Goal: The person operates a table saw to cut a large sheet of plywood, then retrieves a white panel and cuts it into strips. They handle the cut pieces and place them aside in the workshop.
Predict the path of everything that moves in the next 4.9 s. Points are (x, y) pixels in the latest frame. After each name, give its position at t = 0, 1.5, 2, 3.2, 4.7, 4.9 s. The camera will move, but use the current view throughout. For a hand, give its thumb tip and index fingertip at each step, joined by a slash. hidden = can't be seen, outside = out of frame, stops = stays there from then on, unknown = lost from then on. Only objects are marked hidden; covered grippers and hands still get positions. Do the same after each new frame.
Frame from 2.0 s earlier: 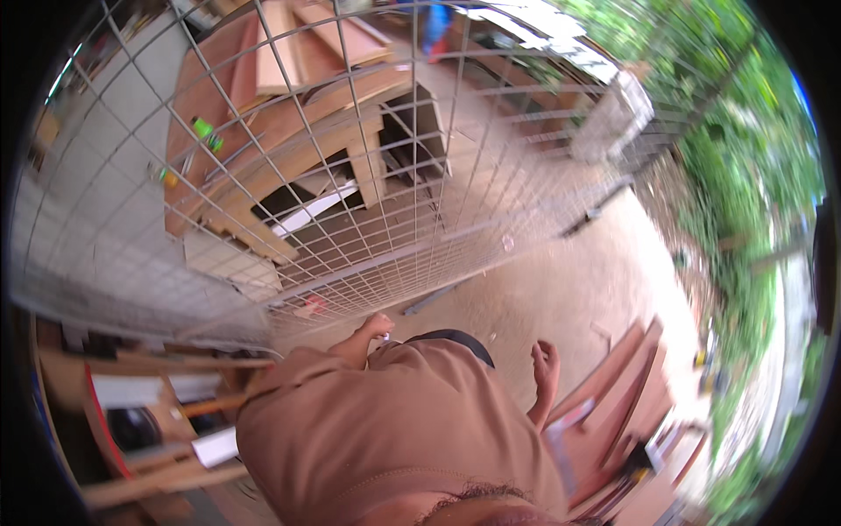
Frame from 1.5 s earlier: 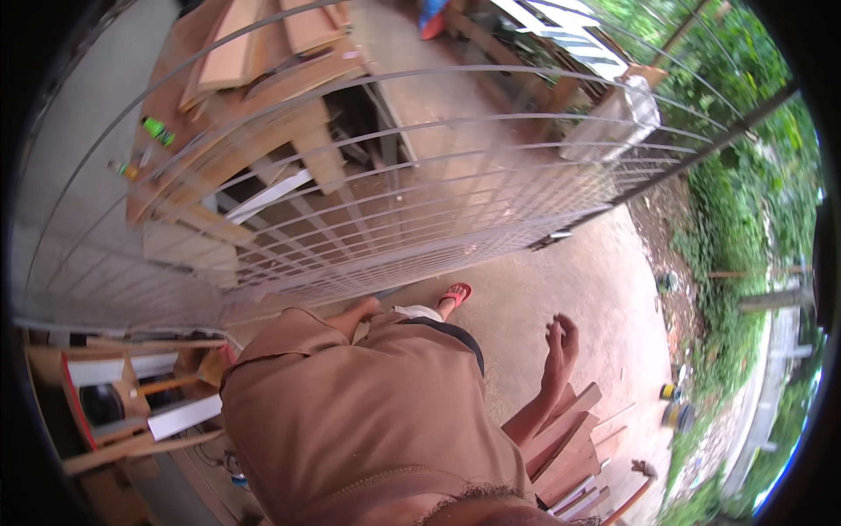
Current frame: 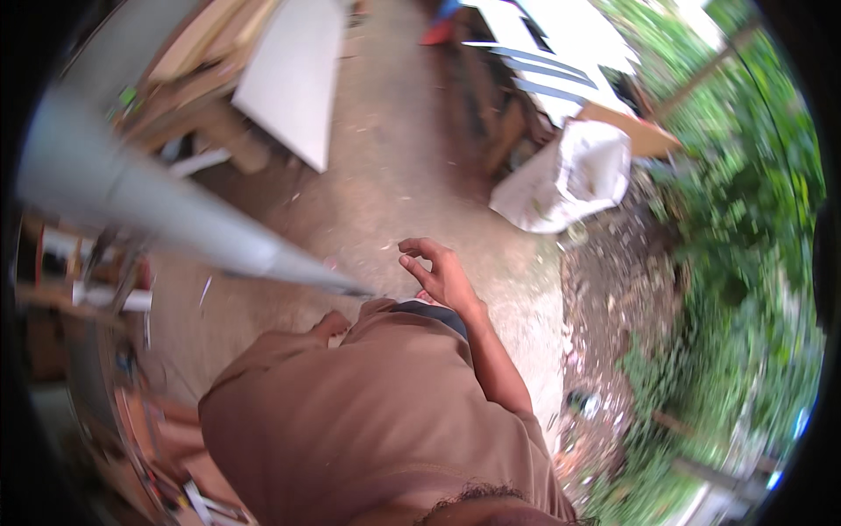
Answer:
left hand: (351, 325)/(346, 329) (381, 154)/(379, 161) (500, 90)/(497, 94) (471, 78)/(467, 83) (383, 24)/(384, 27) (384, 18)/(385, 21)
right hand: (408, 259)/(410, 248) (538, 122)/(546, 132) (550, 128)/(554, 150) (548, 168)/(536, 179) outside outside

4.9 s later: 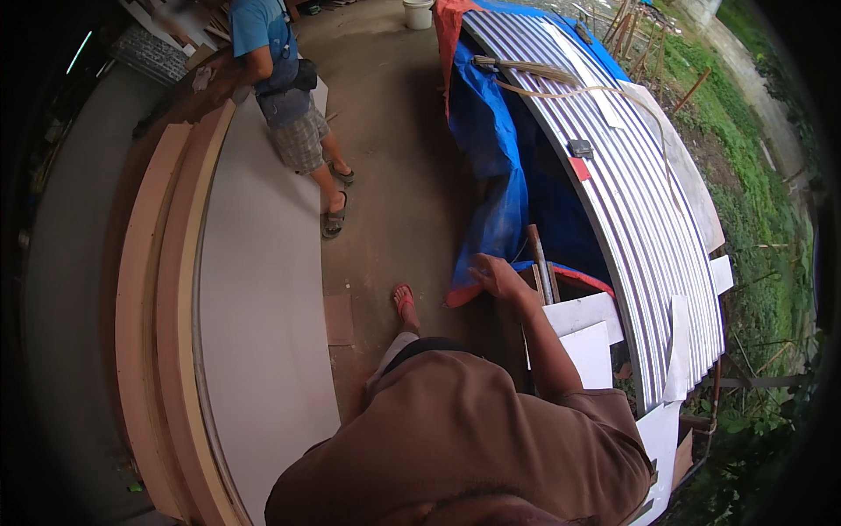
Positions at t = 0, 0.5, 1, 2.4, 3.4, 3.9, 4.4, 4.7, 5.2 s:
long white laminate strip: (583, 71) (583, 71) (583, 71) (625, 80) (288, 519) outside outside hidden hidden
left hand: (373, 367)/(375, 367) (325, 248)/(326, 252) (376, 211)/(374, 218) (417, 126)/(416, 131) (508, 306)/(509, 309) (365, 516)/outside outside outside outside
right hand: (474, 274)/(476, 263) (500, 210)/(504, 211) (581, 143)/(579, 148) (688, 200)/(687, 206) unknown

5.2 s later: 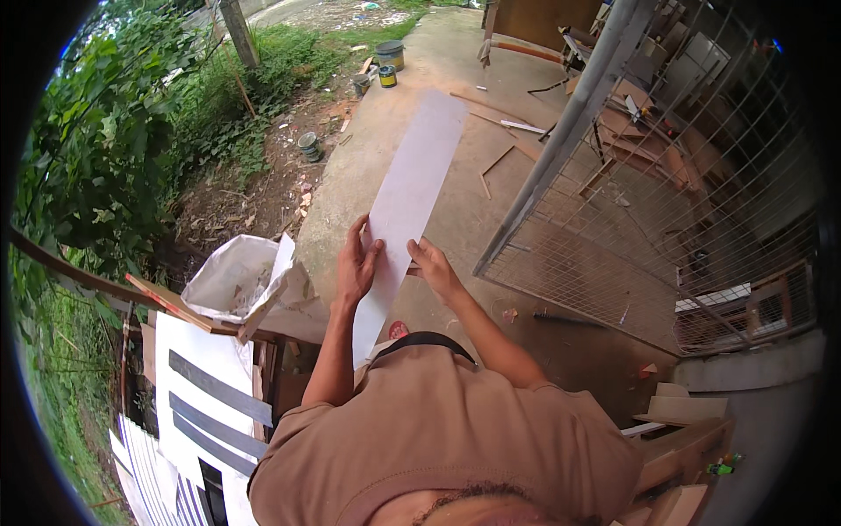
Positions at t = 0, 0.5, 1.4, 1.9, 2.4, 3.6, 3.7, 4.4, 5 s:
long white laminate strip: (405, 210) (420, 98) (446, 31) (433, 21) (456, 11) (561, 45) (560, 48) (569, 62) (575, 67)
left hand: (381, 242)/(369, 218) (413, 140)/(382, 109) (407, 55)/(401, 37) (408, 32)/(404, 21) (430, 16)/(434, 6) (510, 28)/(510, 29) (515, 27)/(516, 28) (540, 39)/(539, 42) (593, 60)/(593, 63)
right hand: (415, 242)/(406, 246) (433, 94)/(427, 97) (451, 29)/(448, 33) (444, 20)/(441, 24) (467, 12)/(465, 14) (568, 41)/(567, 47) (569, 45)/(568, 50) (566, 56)/(563, 60) (570, 57)/(567, 58)

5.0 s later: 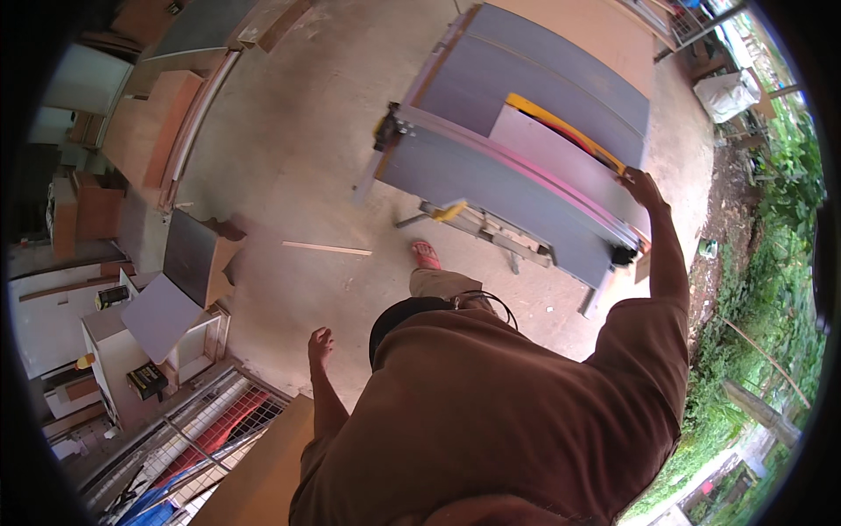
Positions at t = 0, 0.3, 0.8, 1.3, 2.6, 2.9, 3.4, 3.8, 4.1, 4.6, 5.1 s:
long white laminate strip: (585, 174) (559, 141) (337, 3) outside hidden outside hidden hidden outside outside outside
left hand: (328, 329)/(324, 326) (320, 309)/(321, 308) (249, 218)/(252, 222) (234, 114)/(236, 116) outside outside unknown
right hand: (618, 180)/(625, 177) (610, 148)/(616, 155) outside outside outside unknown

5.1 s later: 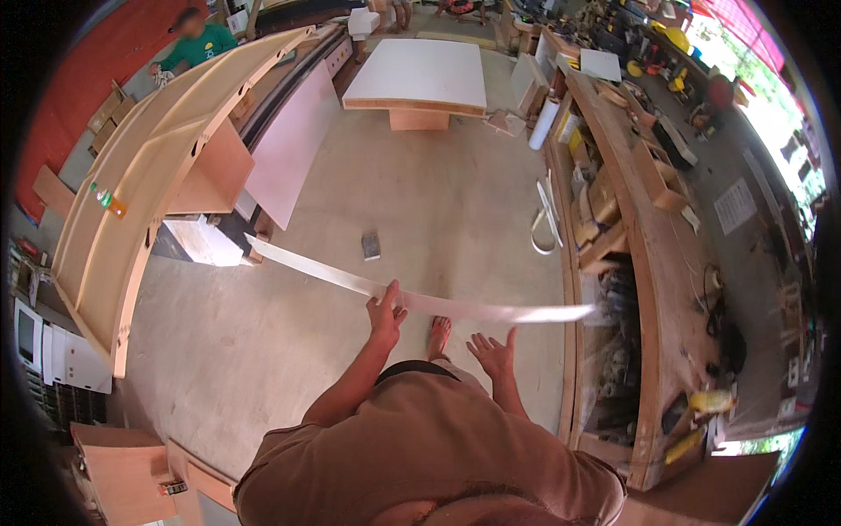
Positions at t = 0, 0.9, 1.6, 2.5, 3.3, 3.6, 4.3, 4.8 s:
long white laminate strip: (401, 299) (434, 131) (436, 102) (405, 118) (423, 117) stops
left hand: (393, 284)/(387, 289) (421, 117)/(414, 130) (398, 95)/(404, 108) (375, 113)/(377, 119) (377, 104)/(378, 115) stops
right hand: (517, 328)/(488, 337) (514, 148)/(511, 162) (496, 99)/(495, 106) (470, 114)/(463, 122) (462, 115)/(458, 126) stops

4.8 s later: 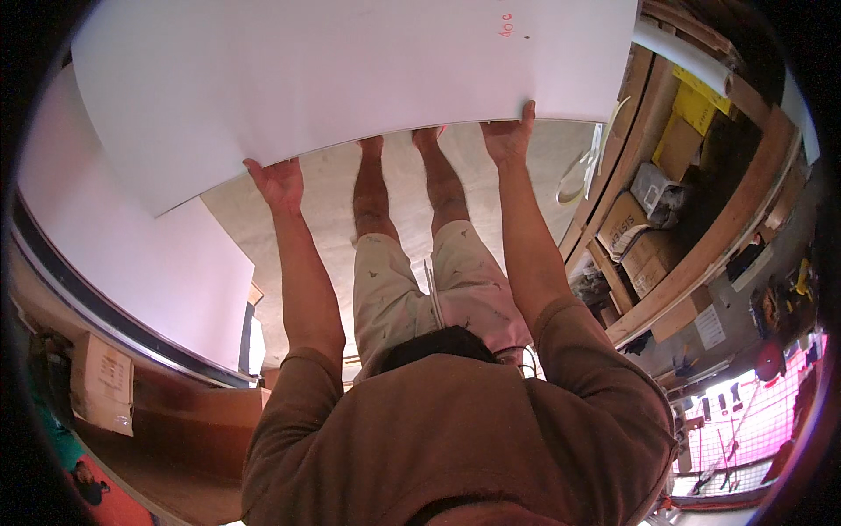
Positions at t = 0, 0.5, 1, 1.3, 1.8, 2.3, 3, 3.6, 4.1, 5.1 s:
long white laminate strip: (392, 131) (389, 131) (382, 134) (377, 134) (374, 133) (383, 131) (402, 119) (451, 207) (674, 338) (492, 379)
left hand: (243, 162)/(252, 132) (242, 166)/(255, 134) (243, 168)/(255, 133) (243, 169)/(255, 136) (244, 163)/(255, 135) (244, 161)/(255, 133) (240, 161)/(258, 135) (312, 191)/(324, 154) (653, 348)/(692, 323) (505, 369)/(515, 374)
right hand: (535, 103)/(507, 87) (538, 102)/(510, 87) (544, 103)/(512, 88) (550, 107)/(514, 88) (550, 106)/(515, 86) (546, 105)/(511, 86) (533, 101)/(504, 88) (570, 231)/(535, 200) (507, 286)/(497, 271) (424, 361)/(420, 357)

